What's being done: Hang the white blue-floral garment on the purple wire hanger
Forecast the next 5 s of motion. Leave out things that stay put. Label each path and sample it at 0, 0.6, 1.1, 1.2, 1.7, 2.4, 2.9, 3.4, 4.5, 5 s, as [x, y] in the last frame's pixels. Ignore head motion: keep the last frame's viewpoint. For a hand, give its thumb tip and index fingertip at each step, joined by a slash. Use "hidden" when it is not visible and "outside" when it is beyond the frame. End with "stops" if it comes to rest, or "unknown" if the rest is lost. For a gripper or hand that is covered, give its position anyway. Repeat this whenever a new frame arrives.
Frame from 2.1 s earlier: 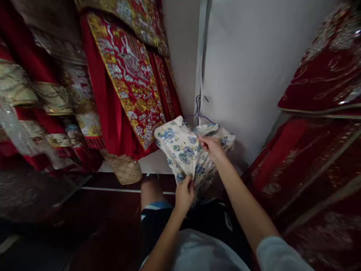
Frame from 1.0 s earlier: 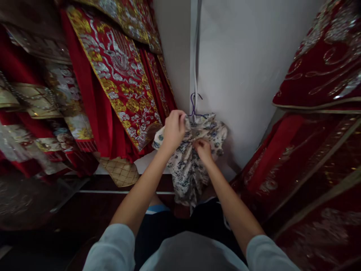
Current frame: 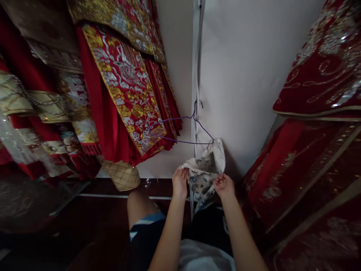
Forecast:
white blue-floral garment: [203, 173] [195, 198] [184, 185] [182, 186] [188, 173] [193, 162] [206, 158] [202, 159] hidden [163, 207]
purple wire hanger: [193, 117] [193, 117] [193, 117] [193, 117] [198, 118] [194, 118] [197, 116] [196, 118] hidden [170, 161]
left hand: [182, 168]/[183, 169] [187, 175]/[188, 172] [160, 189]/[162, 186] [160, 185]/[159, 188] [163, 150]/[166, 155] [177, 127]/[179, 127] [170, 128]/[170, 130] [169, 136]/[170, 134] unknown
right hand: [221, 171]/[223, 176] [194, 189]/[190, 182] [203, 152]/[200, 143] [201, 149]/[199, 143] [213, 149]/[210, 150] [231, 135]/[234, 124] unknown

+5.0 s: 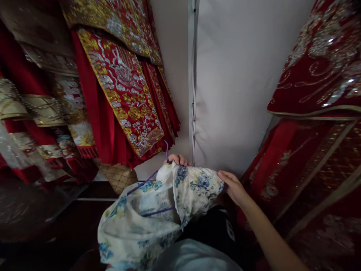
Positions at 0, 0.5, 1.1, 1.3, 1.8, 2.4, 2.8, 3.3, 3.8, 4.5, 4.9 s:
white blue-floral garment: [161, 211] [200, 170] [191, 173] [191, 172] [186, 167] [194, 161] [194, 160] [197, 168] [188, 165] [197, 195] [196, 202]
purple wire hanger: [167, 163] [213, 122] [197, 123] stops
left hand: [185, 154]/[184, 163] [166, 162]/[177, 163] [170, 188]/[170, 184] [173, 191]/[172, 187] [181, 195]/[180, 189] [195, 183]/[197, 186] [196, 194]/[202, 193] [200, 138]/[202, 137] [150, 148]/[153, 149] [197, 169]/[200, 171] [184, 192]/[188, 191]
right hand: [217, 175]/[216, 178] [254, 153]/[247, 152] [245, 152]/[240, 153] [245, 166]/[242, 165] [194, 175]/[196, 181] [195, 173]/[198, 180] [199, 131]/[200, 136] [203, 137]/[203, 142] [198, 166]/[199, 170] [202, 167]/[195, 172] [192, 182]/[190, 179]

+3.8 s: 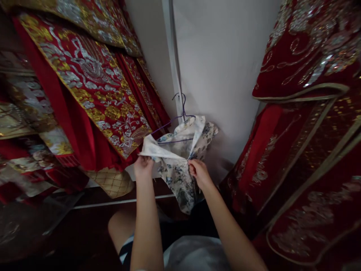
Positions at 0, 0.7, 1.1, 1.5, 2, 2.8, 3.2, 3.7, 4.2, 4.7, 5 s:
white blue-floral garment: [180, 160] [191, 188] [190, 195] [190, 175] [181, 175] [186, 173] [184, 171] [182, 173] [192, 165] stops
left hand: [140, 146]/[144, 147] [188, 162]/[192, 164] [177, 187]/[183, 185] [171, 193]/[169, 190] [153, 169]/[154, 170] [170, 136]/[174, 129] [173, 128]/[167, 123] [172, 124]/[169, 129] [168, 127]/[164, 130] stops
right hand: [190, 159]/[192, 163] [194, 160]/[188, 165] [183, 176]/[182, 174] [195, 135]/[198, 136] [192, 136]/[200, 140] [199, 142]/[208, 149] [198, 143]/[205, 150] [195, 144]/[202, 151] [225, 140]/[231, 119] [227, 143]/[232, 147] [227, 134]/[225, 126]

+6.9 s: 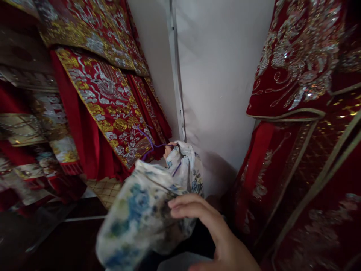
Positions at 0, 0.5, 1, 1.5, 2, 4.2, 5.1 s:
white blue-floral garment: [192, 175] [184, 175] [178, 175] [179, 173] [182, 168] [189, 169] [177, 214]
purple wire hanger: [189, 122] [185, 125] [181, 128] stops
right hand: outside/[171, 212] [222, 183]/[218, 174] [190, 187]/[194, 192] [192, 184]/[195, 198] [182, 193]/[181, 204] [198, 179]/[197, 186] [172, 199]/[168, 200]

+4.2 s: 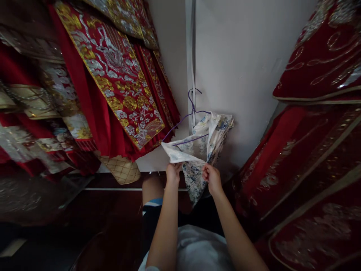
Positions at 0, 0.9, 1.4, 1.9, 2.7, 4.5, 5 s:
white blue-floral garment: [197, 154] [184, 194] [192, 175] [183, 168] [188, 170] [196, 154] [196, 151]
right hand: [205, 164]/[204, 170] [179, 180]/[176, 181] [208, 140]/[210, 145] [199, 136]/[201, 142] [206, 143]/[203, 146] unknown

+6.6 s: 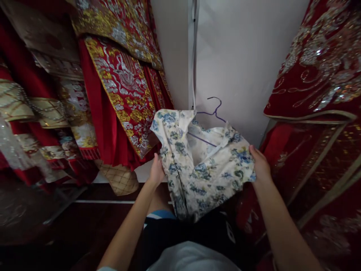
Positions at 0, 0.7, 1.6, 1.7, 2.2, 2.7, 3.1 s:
white blue-floral garment: [197, 166] [185, 169] [196, 165] [197, 165] [193, 165] [194, 164] [198, 165]
purple wire hanger: [215, 113] [198, 124] stops
left hand: [162, 154]/[170, 155] [178, 184]/[176, 178] [197, 190]/[198, 191] [197, 192]/[198, 195] [200, 200]/[199, 204] [205, 202]/[204, 206] [203, 136]/[206, 138]
right hand: [246, 145]/[243, 147] [203, 180]/[203, 185] [200, 187]/[199, 193] [202, 185]/[201, 192] [203, 155]/[204, 161] [206, 134]/[207, 139] [209, 137]/[207, 141]

